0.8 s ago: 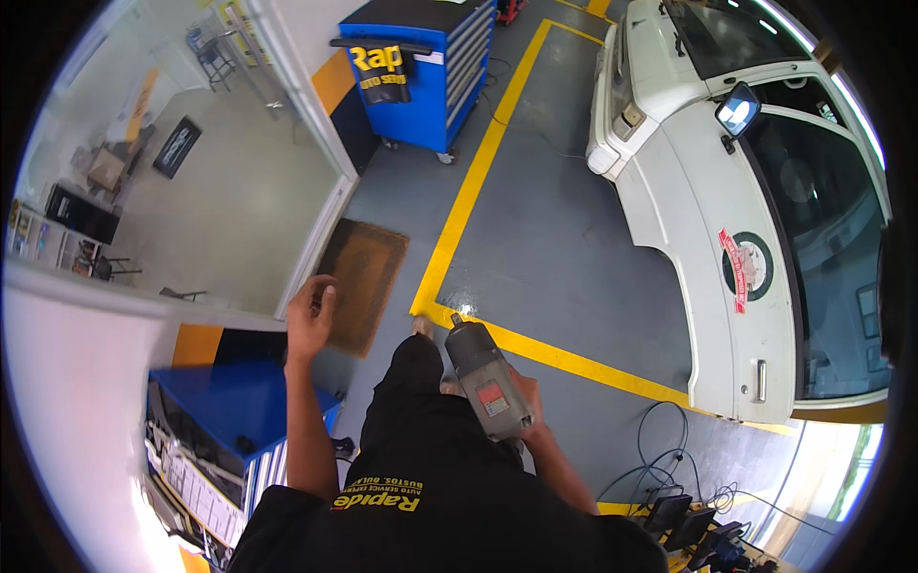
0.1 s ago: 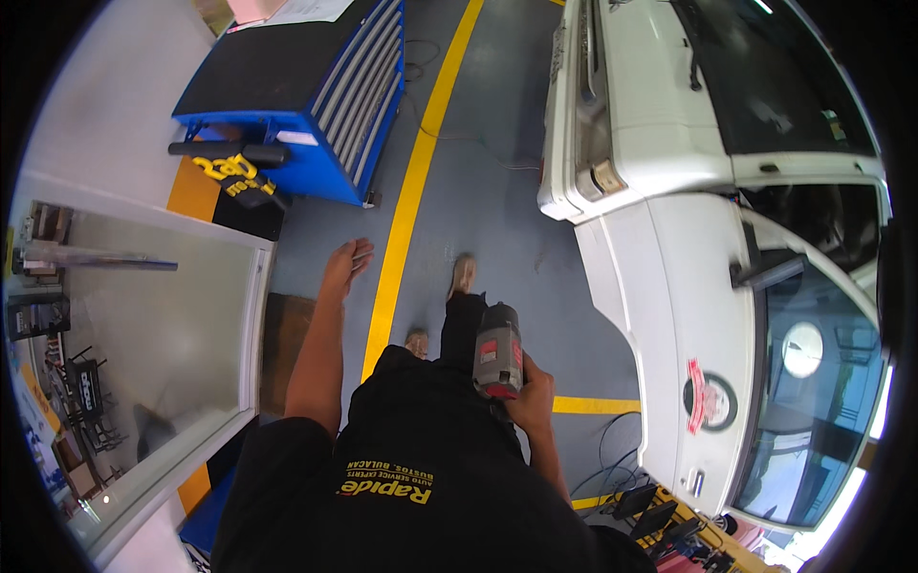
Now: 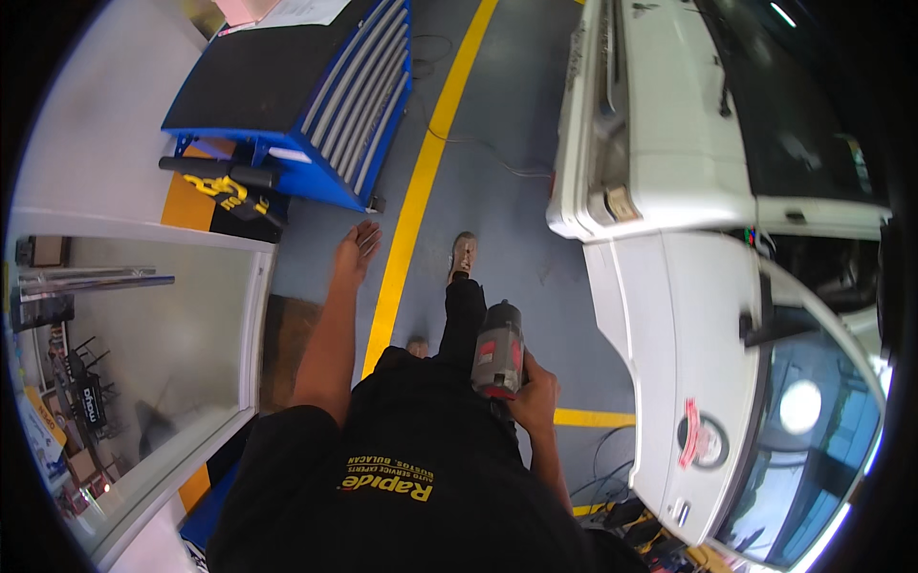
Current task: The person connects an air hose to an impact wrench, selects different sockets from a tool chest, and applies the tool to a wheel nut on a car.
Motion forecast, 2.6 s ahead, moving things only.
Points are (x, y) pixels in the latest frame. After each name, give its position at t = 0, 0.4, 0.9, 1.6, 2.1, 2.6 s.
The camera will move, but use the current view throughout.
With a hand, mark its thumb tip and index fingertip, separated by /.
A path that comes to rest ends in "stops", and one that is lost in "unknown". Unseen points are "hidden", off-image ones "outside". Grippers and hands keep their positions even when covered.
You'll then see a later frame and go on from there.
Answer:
grey and red impact wrench: (498, 352) (503, 196) (475, 140) (447, 120) (392, 151) (387, 132)
deep blue tool chest drawer with silver handle: (386, 143) (386, 143) (386, 143) (433, 169) (445, 171) (431, 169)
left hand: (354, 229)/(370, 224) (353, 190)/(366, 182) (345, 188)/(355, 182) (435, 213)/(442, 209) (452, 210)/(461, 211) (431, 215)/(441, 212)
right hand: (500, 378)/(518, 345) (507, 225)/(516, 202) (485, 160)/(492, 144) (473, 136)/(460, 116) (411, 151)/(391, 143) (446, 120)/(436, 110)

